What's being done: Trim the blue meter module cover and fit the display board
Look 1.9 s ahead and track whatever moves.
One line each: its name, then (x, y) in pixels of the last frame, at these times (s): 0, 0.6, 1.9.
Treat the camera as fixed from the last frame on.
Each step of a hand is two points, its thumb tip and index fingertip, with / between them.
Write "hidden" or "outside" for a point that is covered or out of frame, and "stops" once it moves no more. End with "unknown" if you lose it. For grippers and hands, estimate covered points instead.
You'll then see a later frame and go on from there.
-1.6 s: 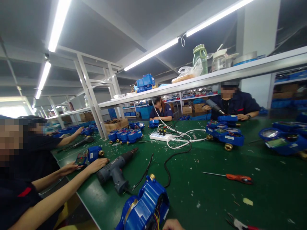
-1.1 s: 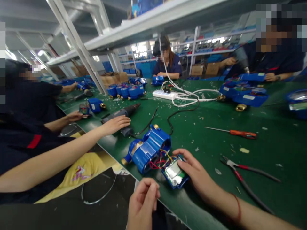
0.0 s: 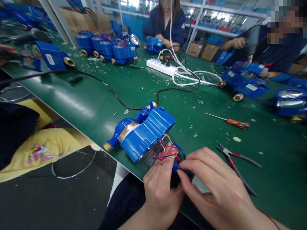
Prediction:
blue module cover with LCD display board: (178, 166) (179, 163) (174, 160)
left hand: (180, 169)/(177, 157) (186, 172)/(175, 156) (175, 174)/(159, 151)
right hand: (183, 169)/(180, 173) (199, 151)/(197, 162) (194, 154)/(186, 154)

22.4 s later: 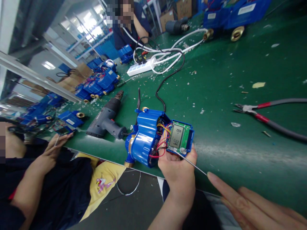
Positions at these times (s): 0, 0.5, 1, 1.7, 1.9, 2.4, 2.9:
blue module cover with LCD display board: (180, 138) (183, 137) (180, 139) (182, 143) (182, 144) (180, 140) (181, 142)
orange-handled screwdriver: hidden hidden (243, 143) (235, 148) stops
left hand: (192, 144)/(171, 135) (194, 141)/(172, 132) (191, 145)/(169, 133) (189, 148)/(182, 139) (188, 148)/(181, 139) unknown

